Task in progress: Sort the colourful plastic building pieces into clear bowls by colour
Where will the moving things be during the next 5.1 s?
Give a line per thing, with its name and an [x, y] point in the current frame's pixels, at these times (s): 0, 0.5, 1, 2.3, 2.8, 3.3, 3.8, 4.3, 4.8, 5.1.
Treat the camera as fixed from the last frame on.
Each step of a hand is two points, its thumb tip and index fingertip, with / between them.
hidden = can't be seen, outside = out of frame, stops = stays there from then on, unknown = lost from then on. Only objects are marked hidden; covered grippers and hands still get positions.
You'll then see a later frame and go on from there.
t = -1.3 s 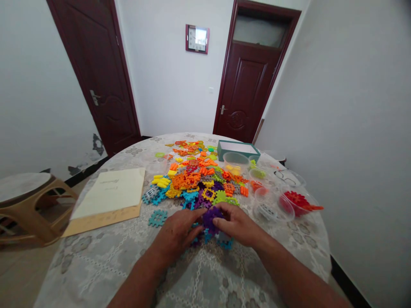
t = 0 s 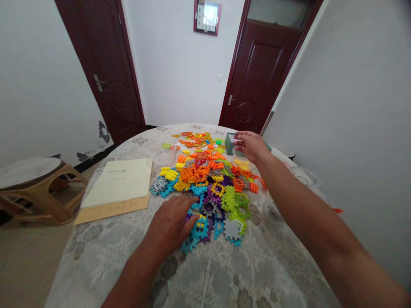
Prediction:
grey square piece: [233, 228] [234, 230] [240, 207] [223, 198] [241, 191] [287, 198] [284, 204] [281, 210] stops
light blue grid piece: [200, 227] [201, 232] hidden [195, 205] [196, 207] [197, 206] [198, 210] [198, 211] [208, 218] [214, 223]
blue grid piece: [218, 227] [218, 227] [218, 227] [218, 227] [218, 227] [218, 227] [218, 227] [218, 225] [228, 212] [218, 222]
left hand: [195, 217]/[199, 203] [190, 250]/[199, 213] [211, 223]/[207, 203] [189, 210]/[193, 194] [194, 208]/[195, 205] [199, 205]/[195, 208] [196, 210]/[199, 203] [196, 211]/[199, 202] [204, 214]/[207, 206] [212, 217]/[213, 209]
right hand: [236, 140]/[235, 137] [238, 242]/[228, 222] [236, 209]/[235, 212] [223, 203]/[224, 199] [237, 193]/[240, 198] [287, 199]/[284, 193] [263, 213]/[258, 207] [220, 234]/[215, 218] [232, 213]/[227, 210] [223, 222]/[215, 210]

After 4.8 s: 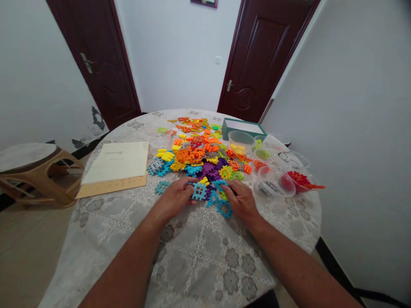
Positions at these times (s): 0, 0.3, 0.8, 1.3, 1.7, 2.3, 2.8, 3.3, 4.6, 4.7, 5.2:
light blue grid piece: [199, 192] [203, 196] [201, 195] [194, 185] [194, 187] [206, 197] [186, 179] [180, 180] [216, 197] [213, 197] [228, 187]
blue grid piece: [218, 186] [206, 195] [204, 195] [196, 185] [196, 187] [208, 196] [187, 178] [182, 179] [216, 197] [214, 197] [231, 187]
blue piece with round hole: [224, 208] [221, 205] [216, 201] [212, 197] [212, 197] [212, 196] hidden hidden hidden hidden hidden
left hand: [196, 188]/[200, 182] [203, 190]/[204, 184] [207, 192]/[205, 184] [198, 184]/[196, 174] [201, 185]/[198, 175] [210, 200]/[211, 185] [190, 184]/[187, 168] [185, 180]/[183, 169] [211, 205]/[219, 181] [211, 204]/[218, 180] [213, 192]/[208, 169]
right hand: [222, 187]/[218, 185] [214, 195]/[206, 186] [207, 205]/[203, 186] [218, 213]/[220, 208] [222, 210]/[215, 205] [218, 191]/[217, 189] [218, 194]/[214, 188] [212, 208]/[214, 206] [215, 197]/[214, 189] [214, 196]/[214, 189] [232, 192]/[229, 183]

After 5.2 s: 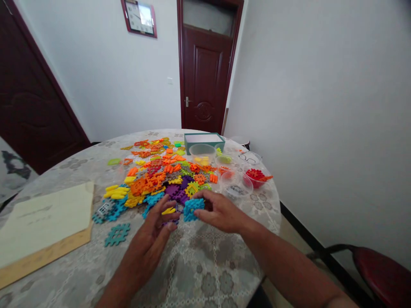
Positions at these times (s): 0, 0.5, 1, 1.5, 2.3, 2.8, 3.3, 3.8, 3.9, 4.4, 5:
light blue grid piece: [193, 209] [247, 152] [246, 167] stops
blue grid piece: [194, 209] [247, 152] hidden hidden hidden hidden hidden hidden hidden hidden hidden
grey-blue grid piece: [118, 234] [118, 234] [118, 233] [140, 227] [164, 235] [162, 237] [169, 216] [206, 181] [206, 183] [193, 189] [178, 207]
yellow ridged piece: [168, 210] [168, 210] [168, 210] [169, 213] [182, 207] [180, 205] [182, 205] [184, 205] [184, 205] [184, 205] hidden
left hand: [173, 222]/[168, 197] [121, 219]/[110, 212] [118, 232]/[107, 225] [141, 234]/[138, 217] [157, 240]/[165, 217] [160, 250]/[161, 236] [164, 226]/[163, 204] [152, 221]/[152, 209] [152, 222]/[152, 210] [152, 225]/[153, 211] [149, 224]/[160, 209]
right hand: [194, 214]/[191, 205] [250, 154]/[251, 150] [243, 152]/[241, 151] [175, 221]/[170, 212] [184, 211]/[177, 207] [178, 221]/[177, 222] [177, 210]/[174, 204] [209, 176]/[209, 175] [208, 177]/[208, 176] [202, 186]/[198, 179] [186, 208]/[179, 199]

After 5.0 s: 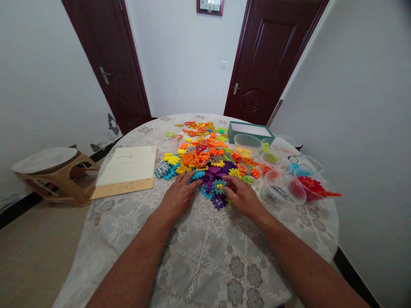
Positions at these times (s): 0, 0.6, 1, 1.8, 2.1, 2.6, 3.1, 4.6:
grey-blue grid piece: [220, 186] [223, 183] [223, 187] [224, 189] [223, 189] [213, 197] [216, 195] [300, 161]
blue lattice square piece: hidden [207, 192] [210, 216] [211, 220] [213, 216] [212, 201] [215, 197] [300, 163]
solid blue square piece: [198, 175] [204, 181] [199, 182] [210, 217] [212, 213] [211, 201] [214, 197] [299, 163]
left hand: [192, 191]/[202, 182] [199, 186]/[202, 184] [195, 186]/[200, 177] [212, 230]/[215, 205] [213, 224]/[217, 211] [215, 210]/[214, 177] [216, 209]/[217, 188] [188, 177]/[185, 175]
right hand: [226, 189]/[221, 179] [223, 188]/[220, 178] [225, 189]/[221, 179] [226, 190]/[222, 182] [227, 190]/[222, 182] [220, 199]/[212, 191] [220, 200]/[215, 192] [302, 159]/[302, 157]

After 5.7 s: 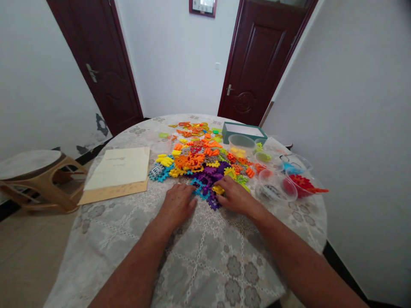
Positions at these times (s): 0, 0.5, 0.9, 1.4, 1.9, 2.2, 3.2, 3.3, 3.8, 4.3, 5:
yellow ridged piece: [218, 189] [230, 178] [225, 183] [219, 186] [240, 140] [241, 146] hidden hidden hidden hidden hidden
left hand: [195, 199]/[196, 192] [204, 203]/[211, 188] [205, 208]/[210, 201] [193, 196]/[196, 192] [186, 188]/[187, 185] [180, 189]/[178, 183] [182, 193]/[181, 183] [182, 193]/[181, 183] [182, 193]/[181, 184] [183, 193]/[183, 184] [186, 196]/[187, 185]
right hand: [218, 195]/[213, 188] [231, 181]/[228, 177] [225, 186]/[222, 181] [218, 189]/[216, 184] [243, 144]/[239, 139] [246, 145]/[243, 142] [239, 195]/[234, 188] [252, 203]/[246, 194] [264, 207]/[257, 198] [263, 205]/[257, 199] [279, 202]/[273, 196]

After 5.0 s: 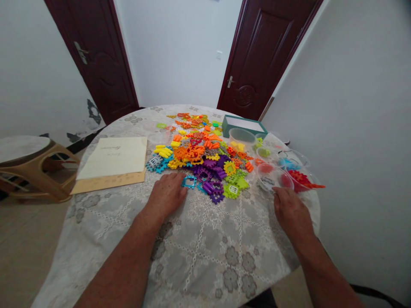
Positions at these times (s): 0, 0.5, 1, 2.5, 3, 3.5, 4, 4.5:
purple ridged piece: [208, 187] [208, 187] [203, 185] [200, 190] [191, 179] [189, 183] [194, 187] [193, 184]
purple gear piece: [216, 195] [216, 195] [216, 195] [216, 195] [216, 195] [214, 193] [199, 183] [198, 181]
left hand: [185, 188]/[186, 178] [186, 191]/[187, 187] [197, 190]/[202, 178] [202, 187]/[206, 184] [196, 182]/[195, 173] [194, 176]/[193, 174] [197, 178]/[198, 176] [199, 184]/[199, 173]
right hand: [277, 196]/[271, 190] [223, 199]/[217, 188] [210, 193]/[208, 181] [206, 188]/[204, 187] [221, 178]/[217, 176] [213, 200]/[215, 193] [221, 182]/[216, 178] [208, 189]/[202, 183]

